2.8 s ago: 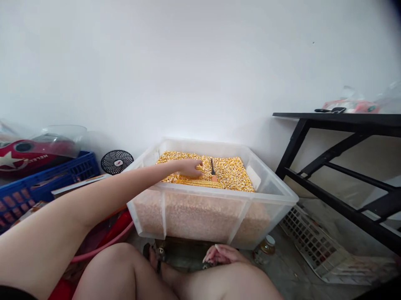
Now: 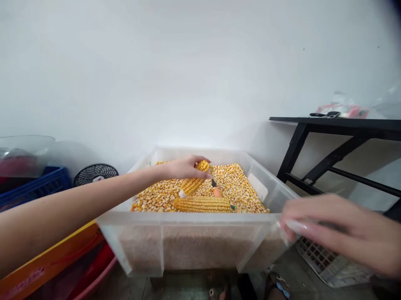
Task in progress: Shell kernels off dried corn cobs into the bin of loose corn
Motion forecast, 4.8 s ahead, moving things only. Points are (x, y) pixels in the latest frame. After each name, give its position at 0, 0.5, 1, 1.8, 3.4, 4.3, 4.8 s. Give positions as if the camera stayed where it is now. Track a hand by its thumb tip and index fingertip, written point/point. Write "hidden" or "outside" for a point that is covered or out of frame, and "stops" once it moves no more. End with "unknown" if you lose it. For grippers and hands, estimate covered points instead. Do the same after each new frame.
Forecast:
yellow corn cob with white stem end: (195, 179) (217, 172) (216, 179) (191, 181) (196, 177) (195, 174) (194, 174)
left hand: (212, 178)/(211, 165) (215, 151)/(214, 159) (210, 163)/(208, 168) (185, 164)/(185, 168) (191, 158)/(189, 164) (196, 155)/(191, 164) (195, 155)/(189, 163)

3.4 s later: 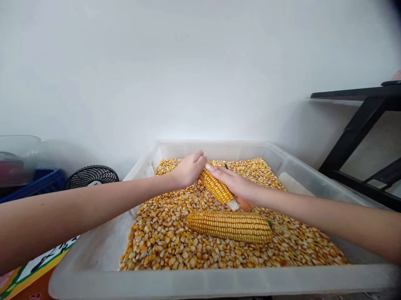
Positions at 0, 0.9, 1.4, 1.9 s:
yellow corn cob with white stem end: (216, 185) (213, 181) (212, 180) (210, 176)
left hand: (206, 157)/(204, 166) (215, 154)/(206, 166) (211, 153)/(203, 164) (208, 151)/(203, 161)
right hand: (212, 169)/(202, 175) (213, 164)/(203, 163) stops

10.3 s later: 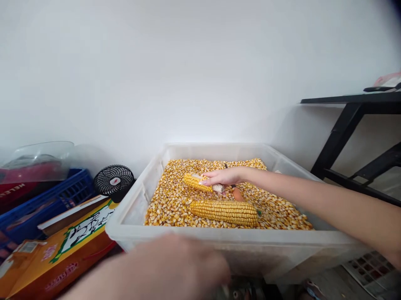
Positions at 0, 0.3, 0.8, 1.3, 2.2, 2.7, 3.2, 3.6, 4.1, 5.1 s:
yellow corn cob with white stem end: hidden (203, 167) (215, 155) (215, 167) (218, 170) (218, 168) (222, 160) (221, 161) (223, 168) (223, 167)

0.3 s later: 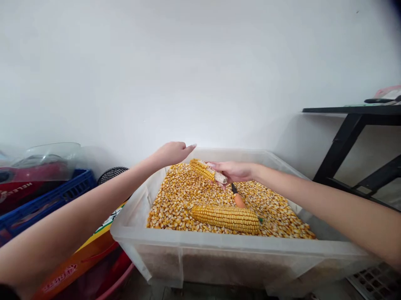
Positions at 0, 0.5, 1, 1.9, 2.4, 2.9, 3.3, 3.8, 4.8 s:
yellow corn cob with white stem end: (206, 172) (218, 161) (217, 172) (221, 175) (221, 173) (224, 165) (223, 166) (226, 173) (226, 172)
left hand: (198, 147)/(189, 158) (216, 144)/(214, 154) (215, 152)/(213, 161) (211, 151)/(213, 162) (212, 144)/(213, 160) (233, 157)/(233, 159) (236, 165)/(233, 162) (237, 177)/(235, 175) (239, 176)/(235, 168)
right hand: (210, 166)/(202, 168) (219, 166)/(212, 152) (213, 165)/(210, 163) (216, 163)/(213, 174) (219, 159)/(214, 171) (228, 150)/(217, 156) (231, 146)/(225, 153) (230, 153)/(221, 155) (229, 148)/(221, 154)

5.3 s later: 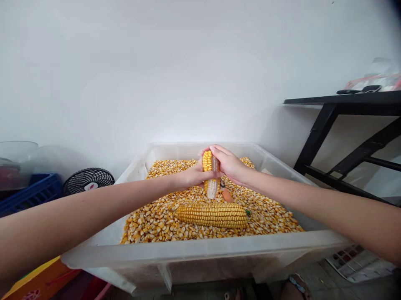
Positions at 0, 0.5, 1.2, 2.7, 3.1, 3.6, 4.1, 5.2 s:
yellow corn cob with white stem end: (211, 172) (211, 169) (211, 169) (209, 170) (206, 169) (205, 168) (204, 165) (199, 165)
left hand: (222, 175)/(222, 170) (222, 171)/(223, 167) (223, 168)/(225, 163) (221, 173)/(222, 164) (219, 173)/(221, 167) (215, 173)/(219, 166) (219, 155)/(220, 157) (211, 170)/(211, 163)
right hand: (211, 148)/(204, 151) (211, 145)/(204, 148) (211, 147)/(204, 146) (208, 150)/(202, 148) (205, 156)/(201, 147) (205, 158)/(202, 147) (216, 141)/(209, 146) (209, 157)/(208, 155)

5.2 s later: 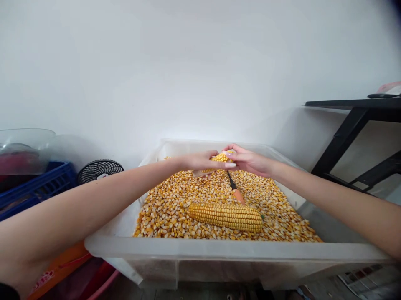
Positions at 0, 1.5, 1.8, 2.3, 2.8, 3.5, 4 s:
yellow corn cob with white stem end: (214, 163) (222, 169) (222, 168) (218, 165) (214, 166) (216, 169) (219, 169)
left hand: (228, 169)/(226, 162) (237, 180)/(228, 166) (237, 181)/(233, 164) (213, 176)/(220, 165) (208, 175)/(219, 167) (212, 180)/(221, 166) (219, 180)/(216, 173)
right hand: (226, 155)/(224, 153) (225, 153)/(226, 161) (225, 152)/(225, 160) (220, 175)/(220, 161) (222, 177)/(219, 162) (225, 184)/(219, 166) (227, 183)/(222, 166)

